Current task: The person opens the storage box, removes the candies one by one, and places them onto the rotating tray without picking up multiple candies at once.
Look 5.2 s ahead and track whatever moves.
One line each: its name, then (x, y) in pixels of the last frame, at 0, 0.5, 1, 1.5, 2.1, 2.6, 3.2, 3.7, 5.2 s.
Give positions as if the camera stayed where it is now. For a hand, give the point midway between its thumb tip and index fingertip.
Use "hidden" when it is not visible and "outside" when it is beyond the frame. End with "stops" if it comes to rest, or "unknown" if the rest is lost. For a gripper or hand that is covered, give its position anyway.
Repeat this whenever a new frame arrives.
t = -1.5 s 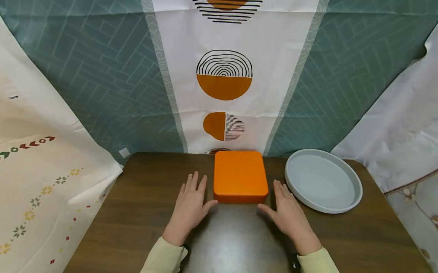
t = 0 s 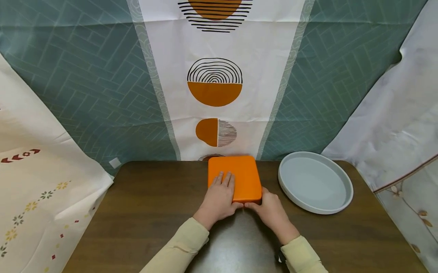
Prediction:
left hand: (236, 189) (236, 189) (239, 191) (242, 192) (240, 195) (255, 196) (251, 189) (217, 184) (219, 187)
right hand: (249, 198) (247, 198) (248, 200) (250, 200) (249, 200) (249, 201) (252, 199) (248, 192) (249, 189)

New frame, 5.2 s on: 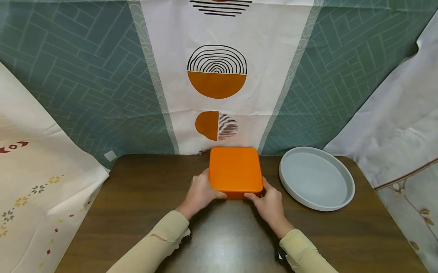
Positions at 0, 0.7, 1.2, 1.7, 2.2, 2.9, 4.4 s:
orange square box lid: (235, 169) (236, 169) (238, 170) (239, 171) (238, 171) (237, 170) (226, 144)
left hand: (219, 183) (219, 182) (223, 184) (229, 186) (233, 187) (245, 185) (206, 154)

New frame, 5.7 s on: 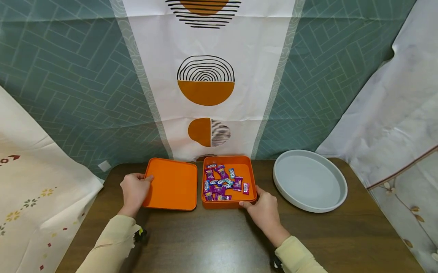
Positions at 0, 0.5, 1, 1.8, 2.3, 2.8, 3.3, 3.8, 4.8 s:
left hand: (147, 177) (148, 189) (150, 186) (202, 183) (205, 180) stops
right hand: (246, 194) (246, 194) (246, 194) (248, 195) (238, 181) (236, 188) stops

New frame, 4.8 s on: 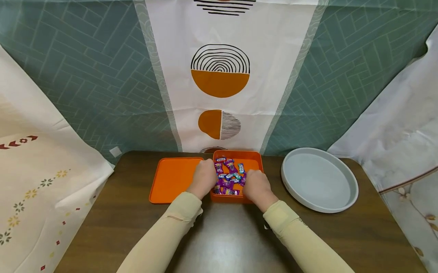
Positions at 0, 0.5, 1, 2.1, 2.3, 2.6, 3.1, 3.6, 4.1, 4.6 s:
small pink candy with white label: hidden (250, 179) (274, 165) (298, 168) stops
right hand: (245, 185) (246, 178) (271, 164) (298, 168) (297, 170) (299, 171) (299, 168) (271, 155) (245, 168) (244, 175)

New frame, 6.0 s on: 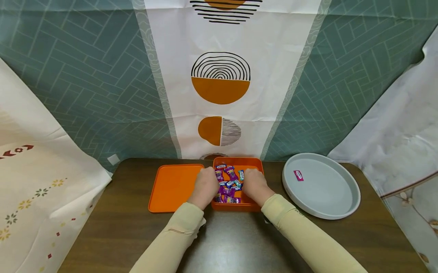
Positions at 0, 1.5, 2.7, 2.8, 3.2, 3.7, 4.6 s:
purple wrapped candy: hidden (262, 158) (308, 170) (308, 172) stops
right hand: (243, 183) (260, 161) (310, 172) (308, 172) (307, 173) (308, 174) (254, 165)

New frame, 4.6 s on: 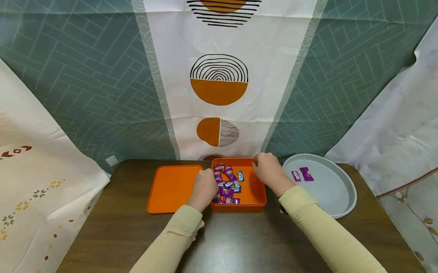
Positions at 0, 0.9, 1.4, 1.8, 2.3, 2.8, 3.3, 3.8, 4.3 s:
teal wrapped candy: (237, 184) hidden hidden hidden hidden hidden hidden (248, 174) (277, 153)
right hand: (252, 166) (233, 181) (234, 186) (235, 186) (234, 187) (235, 189) (237, 184) (245, 176) (275, 154)

